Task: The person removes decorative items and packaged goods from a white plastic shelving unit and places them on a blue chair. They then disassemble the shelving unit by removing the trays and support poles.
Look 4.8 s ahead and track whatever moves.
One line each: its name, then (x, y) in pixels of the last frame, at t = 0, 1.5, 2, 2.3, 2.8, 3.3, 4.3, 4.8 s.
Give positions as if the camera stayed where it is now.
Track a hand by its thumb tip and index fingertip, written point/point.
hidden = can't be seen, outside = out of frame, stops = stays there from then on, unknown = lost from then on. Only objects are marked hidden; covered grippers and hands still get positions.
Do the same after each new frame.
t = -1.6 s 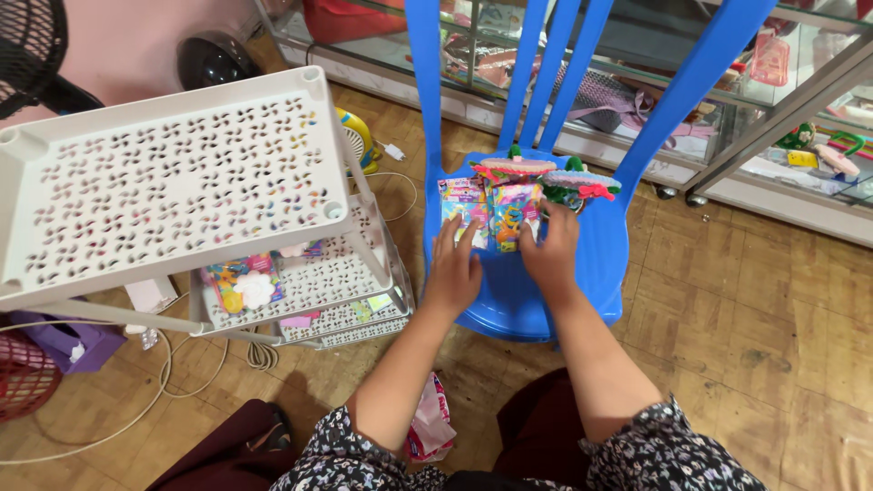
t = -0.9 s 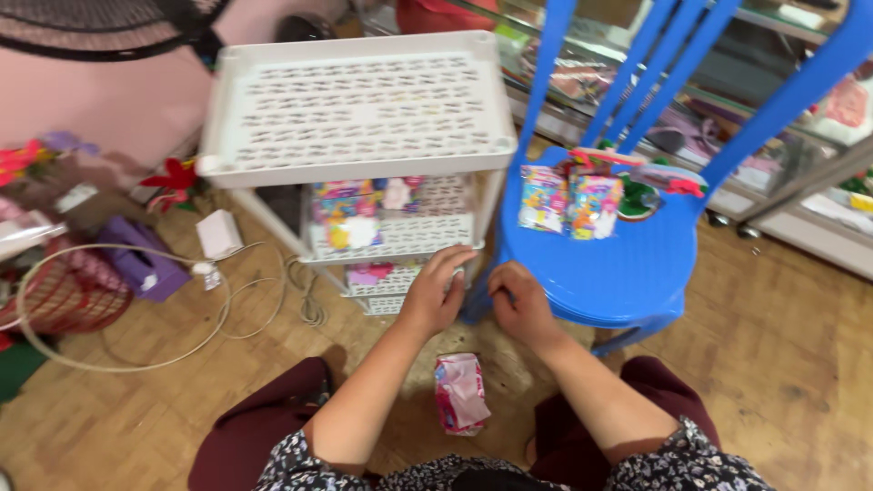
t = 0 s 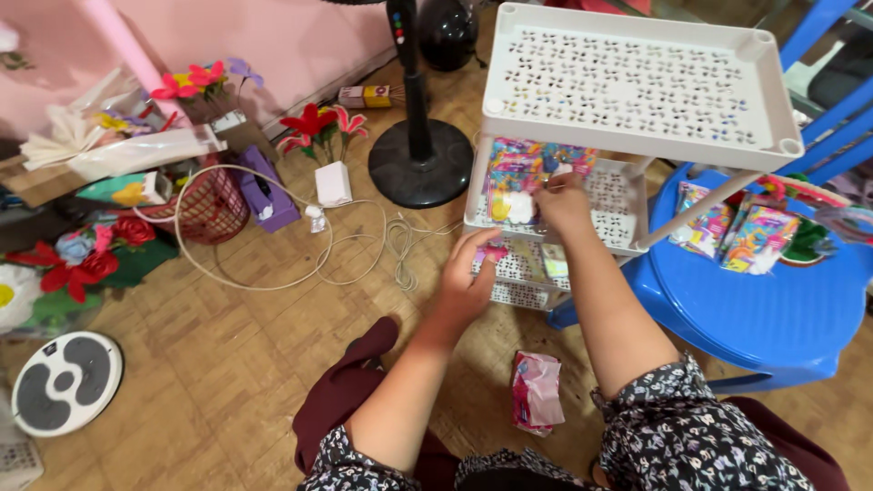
colorful packet with yellow toy: (513, 195) (512, 257) (535, 287) (553, 303) (709, 298) (784, 286) (709, 240) (733, 233)
colorful packet with blue toy: (562, 166) (578, 219) (541, 286) (560, 302) (717, 296) (791, 284) (711, 236) (734, 230)
left hand: (488, 257)/(494, 232) (490, 253)/(502, 240) (535, 288)/(537, 273) (547, 303)/(552, 286) (593, 318)/(602, 298) (669, 327)/(673, 308) (686, 319)/(691, 278) (677, 319)/(693, 293)
right hand: (538, 190)/(551, 182) (603, 221)/(603, 219) (569, 288)/(567, 282) (582, 307)/(566, 300) (736, 299)/(714, 291) (794, 296)/(784, 290) (707, 257)/(721, 257) (721, 257)/(726, 257)

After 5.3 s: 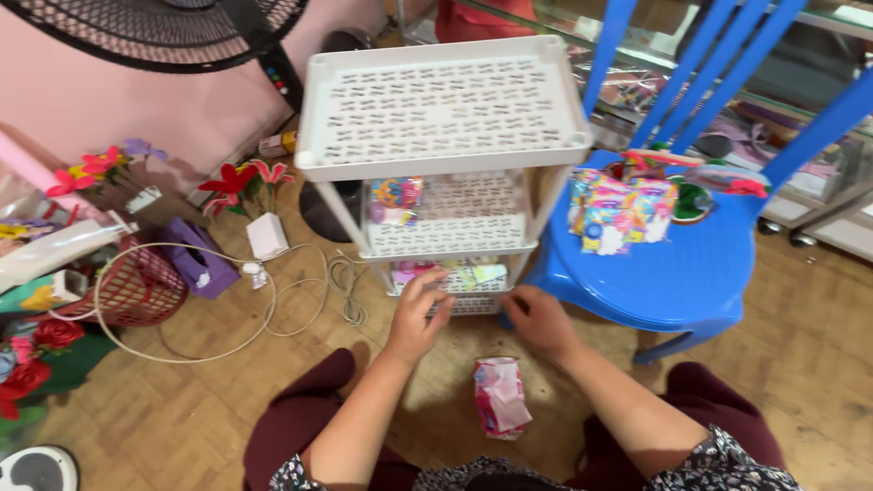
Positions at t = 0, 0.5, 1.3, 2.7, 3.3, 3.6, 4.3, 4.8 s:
colorful packets with purple toy: (396, 200) (406, 194) (427, 222) (638, 250) (639, 230) (641, 234) (651, 251) (651, 251)
left hand: (453, 302)/(448, 297) (425, 323)/(432, 325) (396, 339)/(407, 336) (588, 316)/(581, 289) (621, 306)/(617, 280) (618, 309)/(612, 274) (434, 307)/(436, 293) (407, 315)/(407, 302)
right hand: (506, 297)/(510, 297) (426, 198)/(441, 185) (445, 219)/(453, 195) (654, 241)/(659, 225) (656, 226)/(672, 204) (661, 224)/(674, 205) (470, 314)/(467, 303) (418, 268)/(429, 256)

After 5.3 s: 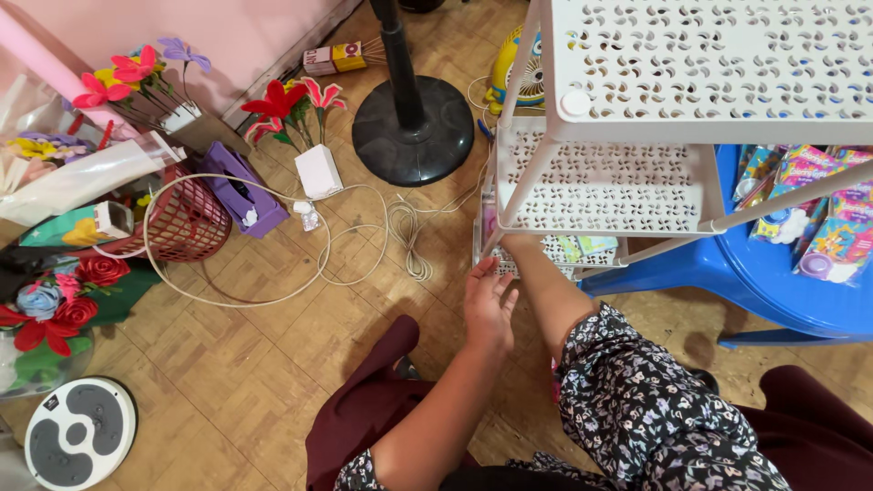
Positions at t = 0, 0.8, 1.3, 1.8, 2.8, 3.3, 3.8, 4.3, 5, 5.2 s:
pink keychain: hidden (559, 253) (596, 308) (685, 306) outside outside outside (852, 292) outside (842, 256)
packaged photo card with pink back: (490, 221) (549, 259) (606, 275) (620, 300) (793, 256) outside outside stops
left hand: (493, 274)/(490, 262) (534, 274)/(519, 259) (571, 286)/(582, 276) (585, 291)/(596, 280) (841, 282)/(836, 273) (869, 253)/(851, 230) (771, 238)/outside (736, 256)/(826, 264) (757, 286)/(806, 325) (733, 276)/(774, 304)
right hand: (487, 220)/(503, 216) (558, 251)/(558, 253) (582, 307)/(582, 306) (705, 303)/(695, 295) outside outside outside outside/(866, 275) outside outside

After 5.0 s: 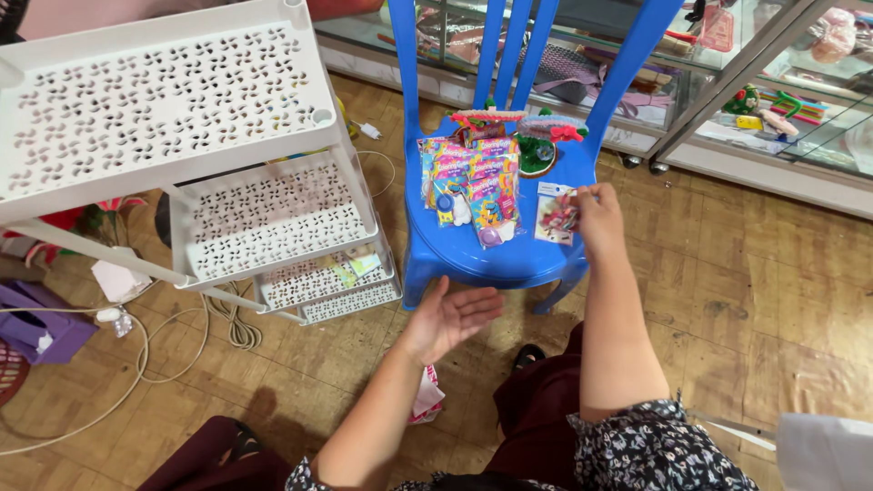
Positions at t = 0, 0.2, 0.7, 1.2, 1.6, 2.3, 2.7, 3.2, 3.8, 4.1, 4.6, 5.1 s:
pink keychain: (561, 215) (539, 221) (529, 213) (532, 220) (532, 220) (532, 220) (532, 220) (532, 220) (532, 220) (532, 220) hidden hidden
packaged green photo card: (362, 266) (362, 266) (362, 266) (362, 266) (362, 266) (362, 266) (354, 274) (345, 284) (299, 360) (305, 387) (523, 239) (545, 203)
pale green comb: hidden hidden hidden (340, 275) (340, 275) (351, 283) (328, 325) (347, 319) hidden hidden hidden hidden
left hand: (443, 273)/(494, 290) (433, 269)/(479, 280) (405, 269)/(450, 273) (349, 304)/(379, 292) (320, 318)/(327, 305) (330, 331)/(334, 324) (336, 327)/(343, 321) (342, 321)/(348, 311) (365, 326)/(371, 322) (377, 340)/(389, 333) (375, 344)/(391, 335) (419, 284)/(425, 274)
right hand: (581, 185)/(579, 192) (559, 188)/(559, 194) (552, 181)/(547, 175) (369, 364)/(352, 329) (344, 309)/(347, 300) (358, 292)/(365, 290) (369, 285)/(378, 274) (372, 264)/(377, 248) (388, 330)/(381, 323) (400, 344)/(395, 331) (555, 216)/(564, 204) (559, 198)/(567, 188)

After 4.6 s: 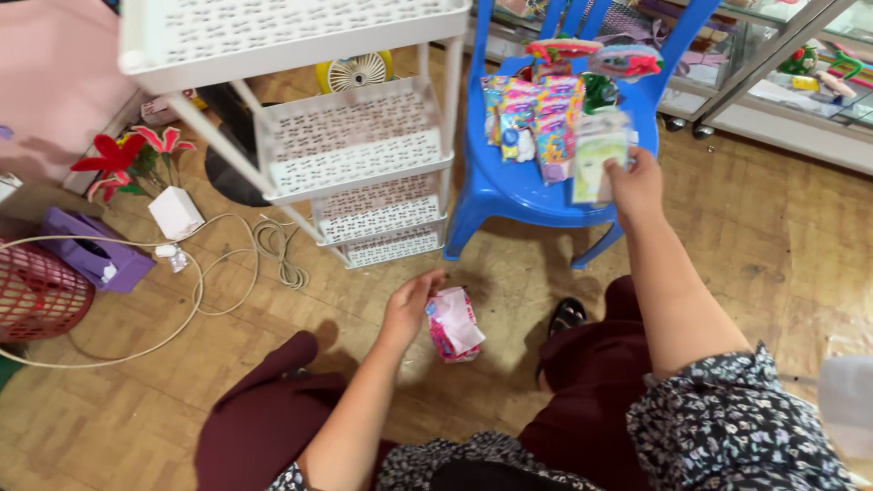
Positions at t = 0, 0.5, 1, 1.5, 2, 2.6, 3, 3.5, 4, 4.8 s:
packaged green photo card: (599, 160) (589, 148) (732, 161) stops
left hand: (425, 281)/(439, 274) (471, 222)/(477, 214) (461, 162)/(452, 144) (475, 144)/(474, 146) (543, 127)/(538, 130) (550, 128)/(544, 131) (577, 113)/(577, 117) (606, 117)/(599, 116) (603, 121)/(598, 120) (528, 123)/(528, 76)
right hand: (607, 161)/(616, 150) (606, 148)/(615, 138) (649, 138)/(664, 141) (652, 137)/(655, 141) (731, 151)/(729, 159) (756, 141)/(750, 145) (789, 144)/(783, 148) (809, 173)/(803, 177) (803, 178)/(796, 184) (597, 118)/(638, 75)

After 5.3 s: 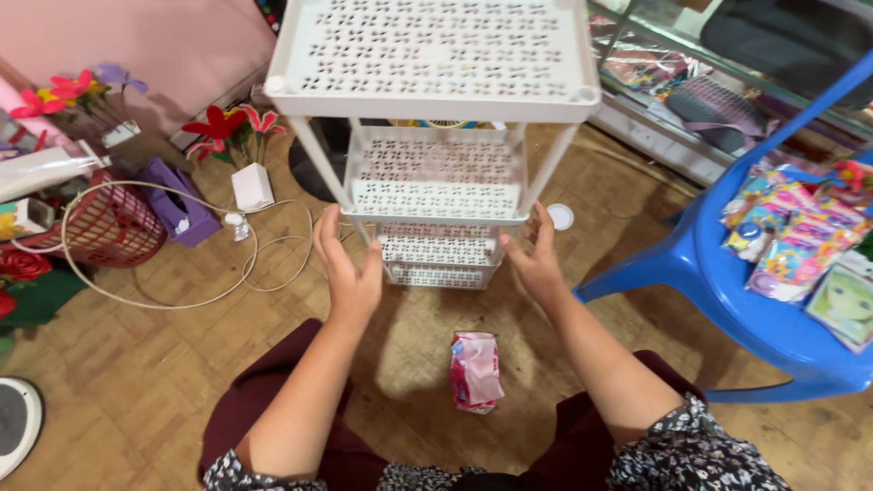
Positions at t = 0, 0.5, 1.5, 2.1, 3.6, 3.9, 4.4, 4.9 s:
white plastic shelving unit: (436, 153) (440, 158) (495, 179) (486, 198) stops
white power strip with coiled cord: (325, 246) (325, 246) (325, 246) (325, 246) (325, 246) (325, 246) (334, 248) (273, 183)
left hand: (372, 246)/(334, 210) (362, 226)/(351, 207) (414, 247)/(400, 216) (415, 247)/(371, 203) (338, 257)/(317, 251) (347, 260)/(322, 249) (339, 255)/(330, 264) (279, 196)/(272, 197)
right hand: (503, 240)/(535, 202) (521, 228)/(524, 209) (573, 241)/(578, 222) (566, 240)/(621, 208) (366, 243)/(366, 239) (371, 241)/(375, 238) (370, 236)/(370, 225) (341, 174)/(329, 160)

